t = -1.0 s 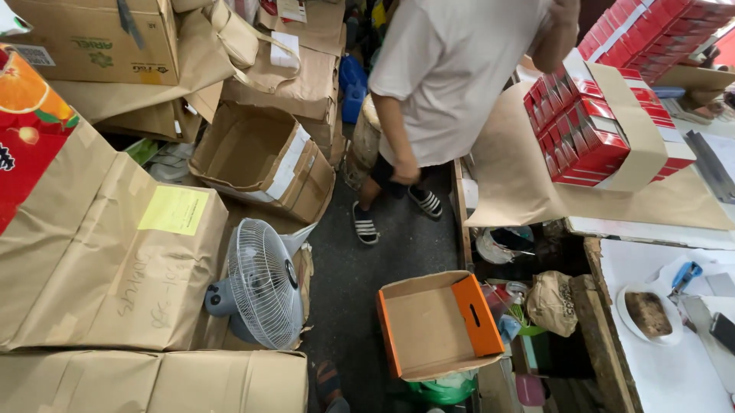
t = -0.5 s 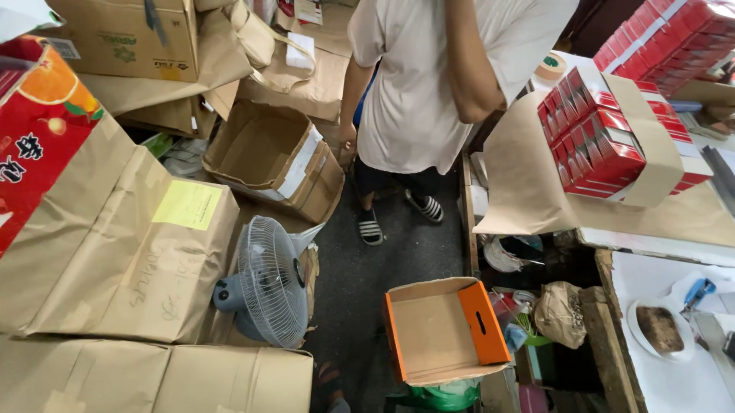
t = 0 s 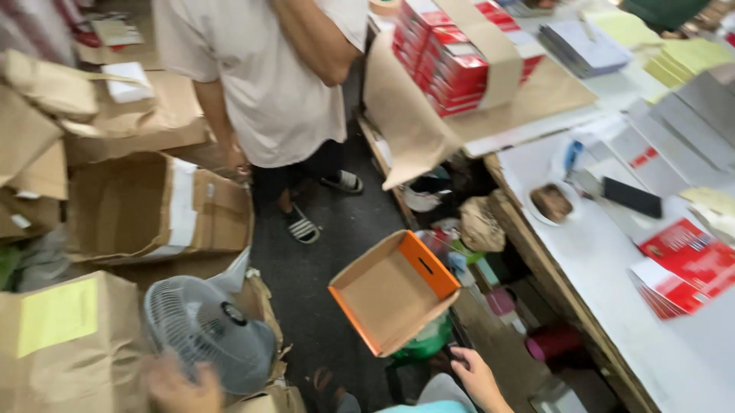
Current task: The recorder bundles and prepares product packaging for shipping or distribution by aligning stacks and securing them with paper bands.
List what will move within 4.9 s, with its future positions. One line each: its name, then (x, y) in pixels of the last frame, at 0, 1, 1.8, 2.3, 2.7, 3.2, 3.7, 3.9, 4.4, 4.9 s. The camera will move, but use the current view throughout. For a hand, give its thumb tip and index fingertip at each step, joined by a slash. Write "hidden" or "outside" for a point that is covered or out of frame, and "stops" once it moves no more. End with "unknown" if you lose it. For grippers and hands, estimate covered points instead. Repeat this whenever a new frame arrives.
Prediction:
stack of flat red cartons: (686, 266) (686, 266) (686, 266) (686, 266) (686, 266) (686, 266) (684, 242) (712, 246) outside outside
flat red Pyristat carton: hidden outside outside outside (658, 316) (601, 266) hidden hidden hidden hidden
left hand: (237, 357)/(217, 341) (497, 317)/(495, 302) (643, 91)/(631, 114) (726, 129)/(733, 130) (616, 269)/(605, 282) (620, 141)/(608, 143) (668, 101)/(662, 94) (678, 107)/(677, 90) (681, 267)/(729, 272) (656, 318)/(675, 299)
right hand: (455, 367)/(455, 353) (579, 353)/(583, 348) (572, 354)/(578, 350) (626, 365)/(610, 356) (686, 348)/(678, 341) (617, 282)/(622, 289) (620, 264)/(612, 269) (633, 277)/(637, 281) (695, 362)/(688, 328) (673, 332)/(724, 310)

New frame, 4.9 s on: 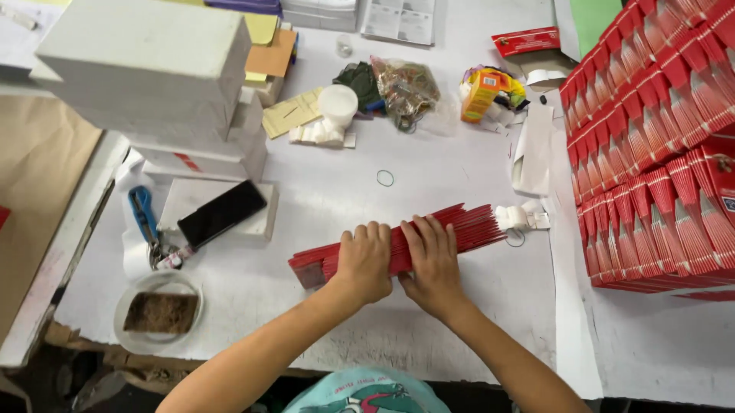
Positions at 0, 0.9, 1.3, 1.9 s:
stack of flat red cartons: (396, 247) (354, 281) (355, 301) (353, 326)
left hand: (383, 276)/(378, 241) (355, 313)/(317, 248) (354, 329)/(320, 281) (360, 319)/(336, 294)
right hand: (402, 272)/(405, 227) (444, 271)/(417, 268) (435, 288)/(418, 294) (441, 288)/(423, 299)

